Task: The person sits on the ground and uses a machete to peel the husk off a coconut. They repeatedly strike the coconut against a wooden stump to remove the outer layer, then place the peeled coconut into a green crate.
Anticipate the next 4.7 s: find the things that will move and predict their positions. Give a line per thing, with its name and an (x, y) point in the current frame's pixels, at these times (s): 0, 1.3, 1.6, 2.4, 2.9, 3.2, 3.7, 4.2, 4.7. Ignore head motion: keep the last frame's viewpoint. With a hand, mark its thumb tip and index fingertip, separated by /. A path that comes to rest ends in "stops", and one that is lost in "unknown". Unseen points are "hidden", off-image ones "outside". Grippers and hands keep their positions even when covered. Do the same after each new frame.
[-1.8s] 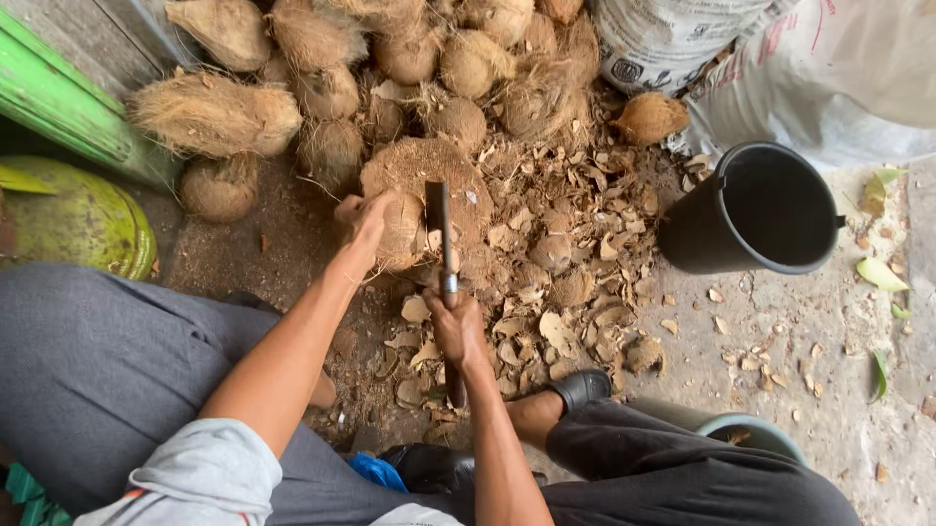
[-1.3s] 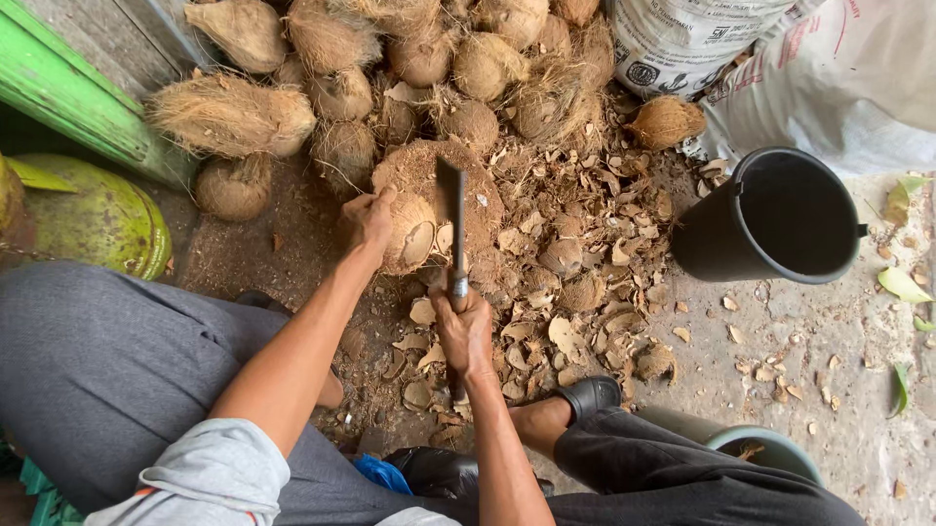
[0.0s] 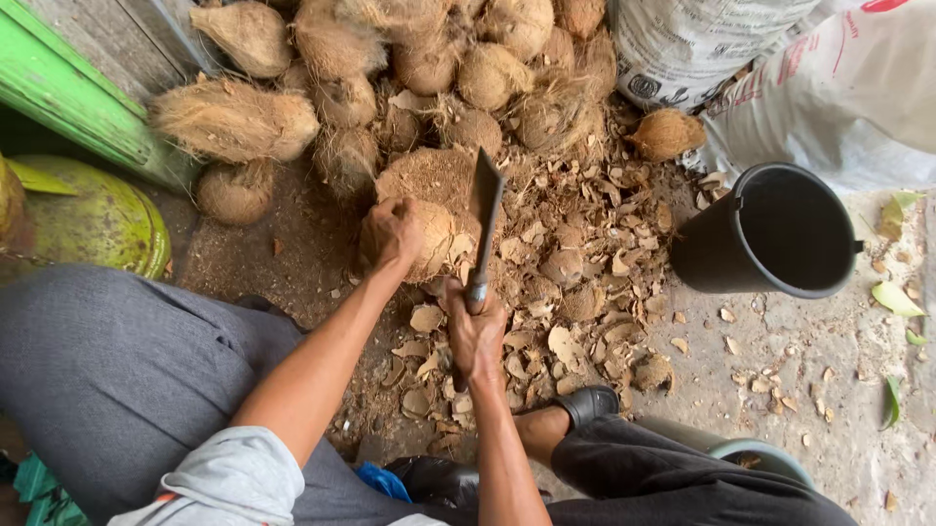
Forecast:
wooden-handled machete: (478, 281) (462, 291) (470, 294) (479, 290) (469, 292) (487, 294) (460, 295) (465, 299) (469, 291)
left hand: (403, 198)/(410, 216) (419, 203)/(406, 211) (427, 208)/(403, 211) (419, 200)/(414, 202) (424, 195)/(414, 200) (416, 201)/(414, 219) (419, 201)/(407, 214) (422, 209)/(413, 214) (462, 238)/(418, 193)
right hand: (451, 280)/(446, 300) (446, 304)/(443, 319) (448, 307)/(456, 324) (460, 302)/(465, 321) (452, 302)/(455, 327) (459, 288)/(462, 317) (448, 309)/(448, 324) (450, 306)/(454, 328) (443, 311)/(448, 331)

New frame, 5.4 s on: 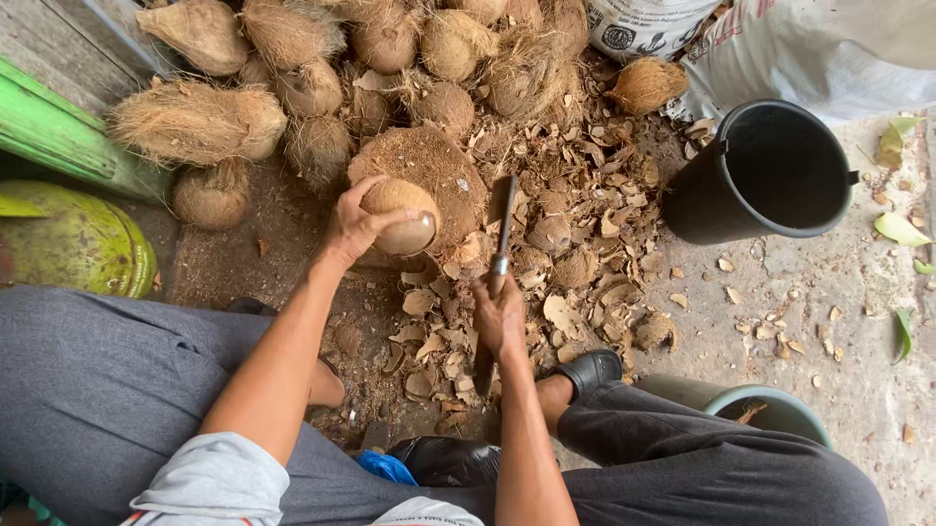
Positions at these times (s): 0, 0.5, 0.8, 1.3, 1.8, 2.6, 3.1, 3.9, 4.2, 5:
wooden-handled machete: (500, 260) (471, 261) (490, 255) (466, 259) (459, 255) (501, 256) (480, 254) (457, 257) (467, 265) (438, 281)
left hand: (412, 215)/(390, 179) (415, 162)/(399, 172) (416, 163)/(406, 178) (414, 162)/(398, 171) (409, 175)/(409, 185) (405, 171)/(404, 186) (403, 175)/(399, 191) (393, 181)/(388, 189) (371, 194)/(378, 196) (378, 184)/(377, 200)
right hand: (478, 282)/(477, 286) (453, 273)/(456, 297) (461, 261)/(464, 289) (442, 268)/(452, 292) (446, 270)/(452, 282) (459, 274)/(461, 298) (451, 273)/(449, 293) (436, 281)/(441, 301) (445, 282)/(453, 295) (427, 295)/(424, 314)

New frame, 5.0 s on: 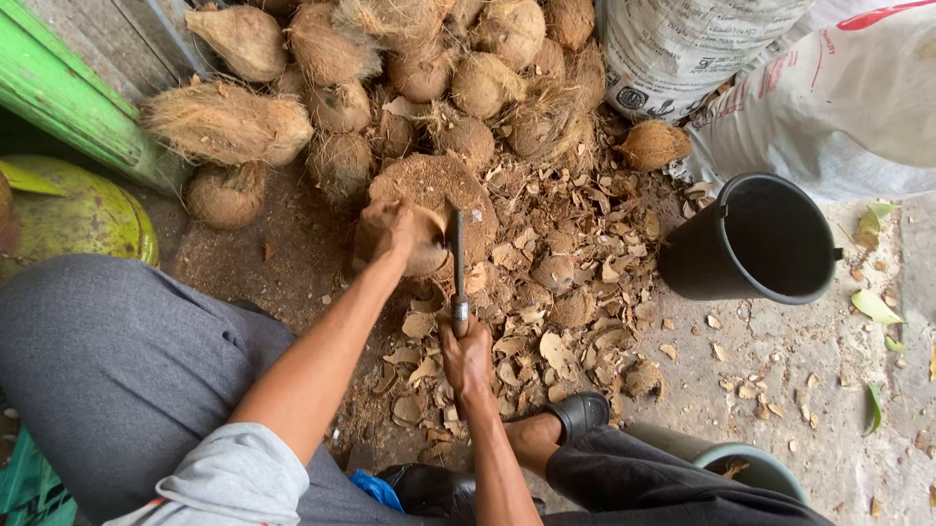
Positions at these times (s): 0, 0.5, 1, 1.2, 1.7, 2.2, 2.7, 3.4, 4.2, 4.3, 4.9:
wooden-handled machete: (459, 302) (479, 296) (504, 292) (470, 310) (461, 293) (468, 292) (470, 293) (476, 284) (479, 297) (480, 285) (470, 291)
left hand: (407, 203)/(403, 218) (406, 197)/(403, 214) (415, 199)/(409, 215) (411, 194)/(407, 210) (398, 203)/(398, 208) (427, 207)/(400, 226) (419, 209)/(393, 209) (419, 217)/(390, 217) (406, 205)/(398, 212) (417, 197)/(407, 205) (429, 196)/(423, 212)
right hand: (446, 316)/(443, 334) (452, 301)/(457, 326) (463, 294)/(465, 316) (445, 319)/(446, 336) (438, 316)/(445, 338) (447, 308)/(451, 331) (448, 305)/(451, 325) (453, 299)/(455, 319) (462, 307)/(465, 312) (463, 305)/(466, 321) (462, 300)/(462, 320)

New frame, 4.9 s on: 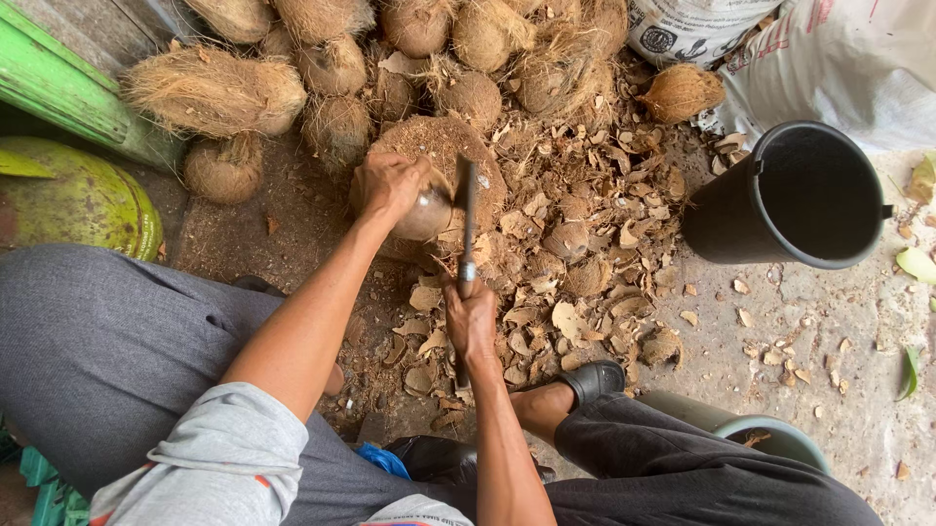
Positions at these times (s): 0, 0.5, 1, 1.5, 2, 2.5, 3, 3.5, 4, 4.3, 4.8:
wooden-handled machete: (467, 266) (481, 268) (497, 261) (464, 272) (466, 276) (461, 274) (444, 284) (471, 267) (503, 267) (494, 267) (482, 261)
left hand: (423, 166)/(417, 183) (424, 159)/(410, 186) (420, 173)/(411, 194) (416, 176)/(409, 194) (410, 172)/(405, 192) (396, 169)/(397, 182) (387, 175)/(387, 193) (381, 169)/(393, 185) (403, 175)/(407, 178) (412, 170)/(415, 181) (414, 174)/(408, 183)
right hand: (458, 275)/(458, 296) (454, 274)/(456, 302) (452, 275)/(453, 300) (449, 276)/(452, 297) (446, 292)/(449, 310) (432, 296)/(434, 308) (421, 295)/(422, 314) (466, 281)/(469, 303) (472, 277)/(472, 295) (470, 278)/(477, 303) (456, 278)/(465, 305)

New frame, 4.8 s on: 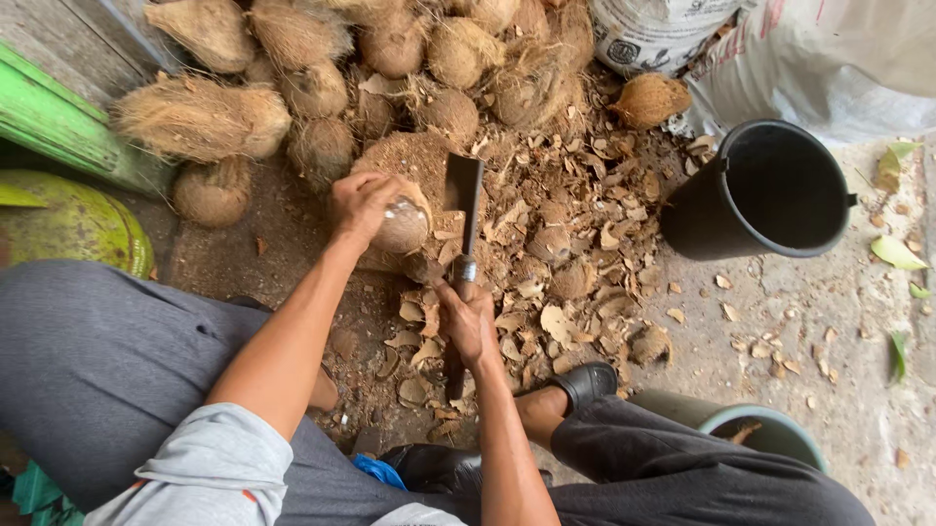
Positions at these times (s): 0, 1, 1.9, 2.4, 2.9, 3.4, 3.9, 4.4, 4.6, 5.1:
wooden-handled machete: (465, 266) (470, 278) (445, 270) (457, 265) (454, 264) (469, 255) (452, 264) (444, 262) (486, 256) (463, 261)
partly shelled coconut: (396, 216) (392, 224) (387, 217) (387, 224) (387, 218) (390, 211) (395, 218) (392, 211) (394, 218) (380, 226)
left hand: (395, 185)/(390, 194) (379, 188)/(382, 203) (377, 179)/(378, 202) (379, 182)/(379, 204) (364, 178)/(369, 193) (386, 180)/(385, 183) (409, 185)/(387, 182) (385, 184)/(368, 182) (386, 186)/(371, 186) (368, 194)/(355, 192)
right hand: (440, 283)/(451, 310) (431, 284)/(438, 306) (427, 286)/(432, 308) (433, 276)/(440, 301) (434, 275)/(441, 295) (438, 278)/(441, 300) (433, 280)/(440, 299) (439, 287)/(441, 300) (450, 259)/(450, 284) (436, 273)/(443, 297)

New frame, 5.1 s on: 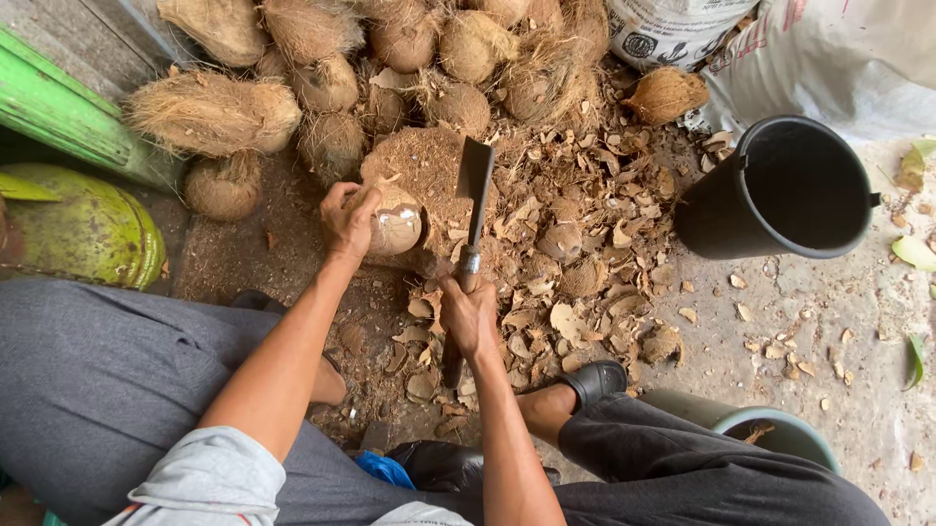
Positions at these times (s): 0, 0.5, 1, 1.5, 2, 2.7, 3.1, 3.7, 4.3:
wooden-handled machete: (471, 259) (435, 270) (533, 266) (457, 272) (464, 262) (474, 266) (455, 263) (459, 272) (496, 267)
partly shelled coconut: (388, 221) (382, 216) (404, 219) (403, 221) (404, 213) (409, 214) (407, 216) (403, 220) (417, 216)
left hand: (376, 188)/(363, 185) (384, 188)/(355, 192) (410, 181)/(389, 190) (401, 176)/(391, 192) (395, 173)/(397, 192) (403, 169)/(402, 192) (405, 173)/(400, 197) (407, 184)/(379, 192) (415, 173)/(414, 192)
right hand: (443, 270)/(449, 295) (426, 296)/(429, 309) (507, 284)/(510, 299) (439, 286)/(444, 300) (446, 273)/(450, 298) (455, 270)/(452, 276) (445, 291)/(439, 302) (432, 284)/(446, 314) (466, 274)/(467, 298)

